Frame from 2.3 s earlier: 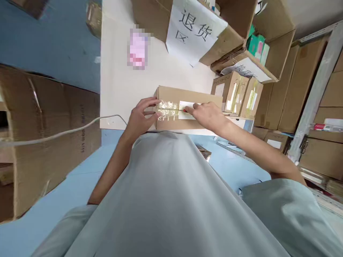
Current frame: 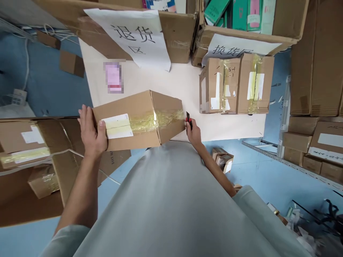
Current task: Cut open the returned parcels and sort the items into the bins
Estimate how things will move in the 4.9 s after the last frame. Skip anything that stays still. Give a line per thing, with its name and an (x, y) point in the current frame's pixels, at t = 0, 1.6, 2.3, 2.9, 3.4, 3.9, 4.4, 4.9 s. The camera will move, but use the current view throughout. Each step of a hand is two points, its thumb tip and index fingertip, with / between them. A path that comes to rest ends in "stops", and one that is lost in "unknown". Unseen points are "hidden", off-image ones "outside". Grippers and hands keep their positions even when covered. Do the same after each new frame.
long taped cardboard parcel: (138, 121) (161, 119) (134, 130) (135, 130) (136, 131) (138, 131) (137, 134) (138, 135)
red and black utility knife: (189, 122) (201, 122) (128, 151) (127, 151) (122, 150) (126, 154) (130, 166) (130, 160)
left hand: (105, 121)/(91, 106) (136, 122)/(138, 110) (111, 123)/(120, 112) (115, 124)/(122, 111) (116, 126)/(122, 114) (117, 126)/(123, 115) (112, 130)/(123, 116) (112, 131)/(124, 118)
right hand: (188, 122)/(186, 120) (194, 125)/(201, 119) (122, 155)/(129, 139) (120, 156)/(129, 139) (115, 155)/(126, 139) (124, 165)/(134, 149) (128, 176)/(136, 157) (131, 176)/(137, 153)

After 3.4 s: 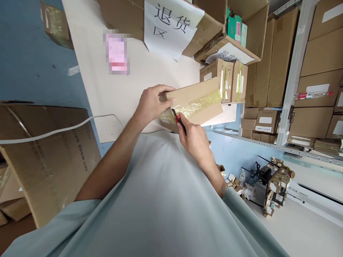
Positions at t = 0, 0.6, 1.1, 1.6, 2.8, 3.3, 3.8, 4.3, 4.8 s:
long taped cardboard parcel: (193, 105) (192, 105) (195, 107) (196, 108) (194, 104) (195, 107) (190, 103) (186, 101) (185, 101)
red and black utility knife: (180, 122) (179, 127) (185, 136) (179, 133) hidden (198, 118) (219, 109) (218, 109) (217, 103)
left hand: (174, 101)/(176, 91) (175, 101)/(176, 92) (182, 102)/(177, 93) (183, 102)/(177, 95) (178, 100)/(175, 92) (180, 100)/(172, 92) (174, 85)/(167, 82) (180, 84)/(173, 79) (181, 85)/(172, 80)
right hand: (180, 125)/(178, 114) (183, 135)/(180, 124) (189, 143)/(185, 130) (185, 145)/(181, 128) unknown

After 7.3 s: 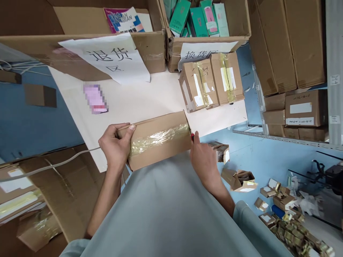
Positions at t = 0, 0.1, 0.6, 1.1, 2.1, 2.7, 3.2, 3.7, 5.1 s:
long taped cardboard parcel: (157, 139) (157, 138) (158, 138) (158, 140) (145, 140) (134, 136) (117, 132) (145, 129) (133, 129)
red and black utility knife: (192, 136) (192, 133) (193, 134) (213, 93) (211, 101) stops
right hand: (195, 143)/(197, 130) (195, 143)/(197, 129) (196, 144)/(198, 132) (211, 98)/(218, 87) (186, 126)/(192, 109) (190, 122)/(198, 110) (176, 121)/(180, 114) (187, 119)/(185, 112) (165, 89)/(168, 92)

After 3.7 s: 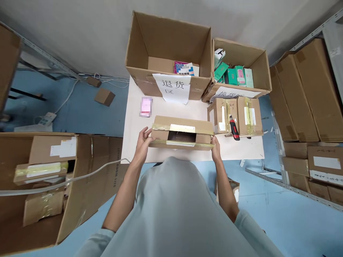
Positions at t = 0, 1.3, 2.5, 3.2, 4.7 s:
long taped cardboard parcel: (181, 133) (175, 128) (179, 127) (172, 127) (179, 131)
small yellow book with blue spine: hidden (175, 129) (175, 129) (177, 130) (242, 141)
white translucent wrapping bag: hidden hidden (164, 128) (164, 124) (256, 126)
left hand: (154, 137)/(150, 127) (156, 151)/(147, 127) (155, 144)/(153, 126) (175, 134)/(169, 123) (230, 125)/(237, 132)
right hand: (211, 137)/(209, 132) (203, 110)/(202, 113) (195, 148)/(205, 132) (197, 148)/(203, 132) (245, 141)/(283, 138)

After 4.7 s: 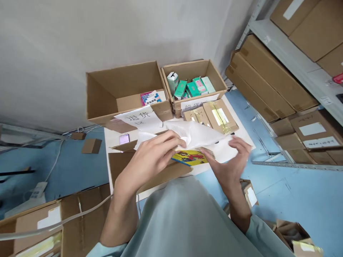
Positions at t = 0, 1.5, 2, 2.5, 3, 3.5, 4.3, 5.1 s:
long taped cardboard parcel: (147, 168) (147, 168) (147, 168) (151, 158) (138, 134) (137, 130) stops
small yellow book with blue spine: (190, 157) (212, 157) (204, 160) (176, 179) (176, 179) (176, 179) (211, 159) (179, 161)
white translucent wrapping bag: (201, 137) hidden hidden hidden hidden hidden hidden (219, 164)
left hand: (173, 148)/(184, 150) (215, 164)/(213, 156) (158, 156)/(156, 148) (123, 176)/(130, 180) (108, 153)/(115, 148) (155, 165)/(160, 163) (207, 162)/(203, 161) (180, 160)/(174, 164)
right hand: (201, 152)/(228, 139) (214, 157)/(215, 154) (202, 151)/(198, 148) (185, 154)/(186, 145) (175, 127)/(175, 126) (200, 163)/(204, 161) (214, 160)/(216, 158) (210, 157)/(214, 150)

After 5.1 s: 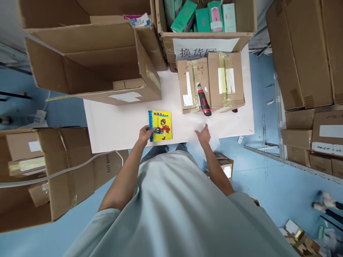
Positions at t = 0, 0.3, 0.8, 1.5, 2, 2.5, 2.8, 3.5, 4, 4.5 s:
small yellow book with blue spine: (160, 126) (157, 126) (166, 133) (166, 133) (166, 133) (166, 133) (166, 133) (164, 127) (163, 125) (168, 113)
white translucent wrapping bag: (205, 140) (198, 132) (140, 128) (69, 74) (119, 84) (122, 81) stops
left hand: (159, 124)/(154, 127) (162, 127)/(156, 118) (111, 125)/(127, 120) (17, 86)/outside (27, 54)/(36, 61) unknown
right hand: (197, 131)/(204, 124) (194, 133)/(192, 131) (143, 130)/(151, 108) outside (102, 77)/(102, 75) (73, 80)/(71, 70) (98, 95)/(103, 92) (159, 138)/(162, 132) (158, 137)/(161, 131) (156, 128)/(161, 120)

